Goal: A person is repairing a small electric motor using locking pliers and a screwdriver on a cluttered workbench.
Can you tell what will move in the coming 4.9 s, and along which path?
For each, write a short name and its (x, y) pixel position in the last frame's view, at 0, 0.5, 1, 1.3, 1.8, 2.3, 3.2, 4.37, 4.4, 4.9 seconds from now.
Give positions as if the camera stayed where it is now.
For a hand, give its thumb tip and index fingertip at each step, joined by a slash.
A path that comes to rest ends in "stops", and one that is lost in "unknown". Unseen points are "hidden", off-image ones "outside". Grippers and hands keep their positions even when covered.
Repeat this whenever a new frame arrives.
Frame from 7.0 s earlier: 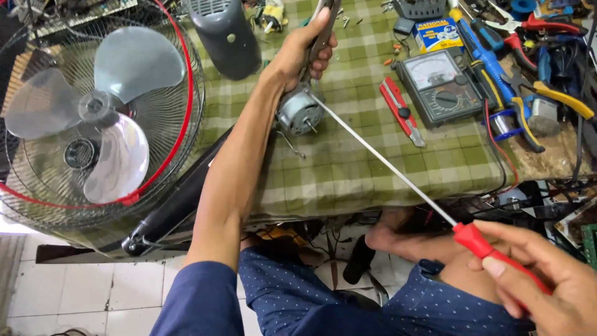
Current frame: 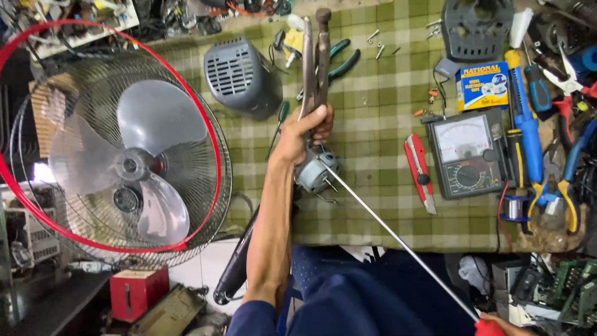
long red-handled screwdriver: hidden hidden (443, 278) (452, 274) (432, 244) (404, 200) (399, 197) stops
metal locking pliers: (315, 79) (317, 73) (320, 88) (315, 81) (343, 89) (344, 89) (334, 154) (348, 144) stops
small silver electric motor: (317, 172) (319, 168) (322, 181) (318, 175) (321, 176) (322, 177) (322, 192) stops
left hand: (327, 104)/(329, 118) (328, 104)/(329, 116) (324, 110)/(320, 116) (328, 114)/(323, 126) (349, 127)/(336, 135) (348, 130)/(338, 134) (359, 160)/(348, 161) (361, 157)/(350, 161) (361, 158)/(350, 161) (356, 167)/(360, 156)

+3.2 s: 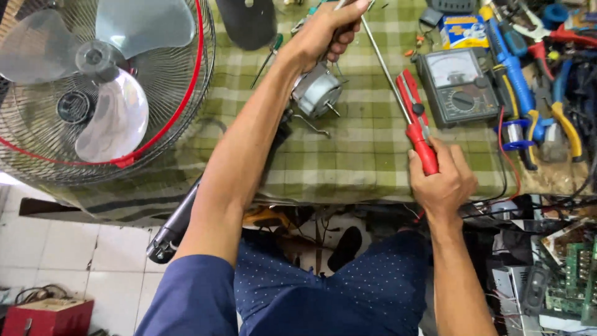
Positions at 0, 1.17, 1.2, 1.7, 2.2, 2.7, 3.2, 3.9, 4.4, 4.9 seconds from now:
long red-handled screwdriver: (401, 105) (412, 98) stops
metal locking pliers: (338, 19) (354, 0) (353, 3) outside outside stops
black and yellow screwdriver: (506, 91) (506, 91) (506, 91) (506, 85) (463, 57) (385, 9) outside outside stops
yellow and black handled pliers: (548, 119) (548, 119) (548, 119) (548, 119) (548, 119) (548, 119) (540, 111) (534, 123) (534, 123) (537, 113)
left hand: (367, 5)/(352, 29) (369, 3)/(354, 27) (369, 5)/(354, 28) (365, 2)/(365, 26) outside (384, 29)/(382, 22) outside outside stops
right hand: (414, 150)/(430, 139) (438, 126)/(448, 120) (461, 117)/(467, 117) (512, 102)/(518, 88) unknown

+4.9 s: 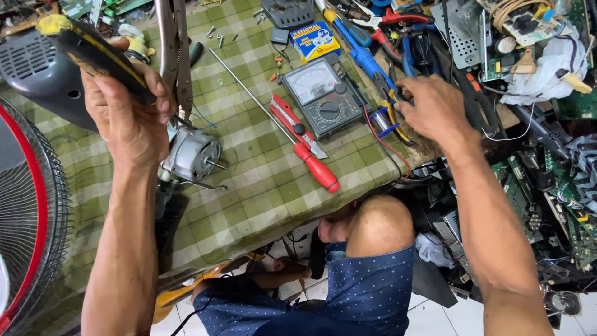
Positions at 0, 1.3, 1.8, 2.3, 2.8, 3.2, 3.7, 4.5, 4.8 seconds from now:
black and yellow screwdriver: (104, 62) (105, 63) (103, 66) (94, 62) (79, 63) (91, 62) (108, 65) (133, 69) (132, 72)
green-handled combination pliers: (194, 53) (194, 53) (194, 53) (194, 53) (194, 53) (186, 48) (227, 20) (314, 74) (305, 82)
yellow and black handled pliers: (394, 101) (382, 90) (382, 73) (374, 82) (368, 88) stops
left hand: (103, 77)/(125, 49) (103, 79)/(122, 52) (104, 81)/(124, 55) (94, 80)/(110, 44) (94, 83)/(110, 44) (104, 85)/(115, 36) (119, 86)/(131, 38) (135, 90)/(150, 49) (135, 87)/(149, 47)
right hand: (397, 106)/(399, 82) (448, 48)/(438, 35) (418, 75)/(420, 67) (383, 102)/(389, 94) (206, 72)/(189, 41) (182, 81)/(192, 76) (221, 6)/(230, 17) (301, 102)/(297, 95) (292, 110)/(290, 104)

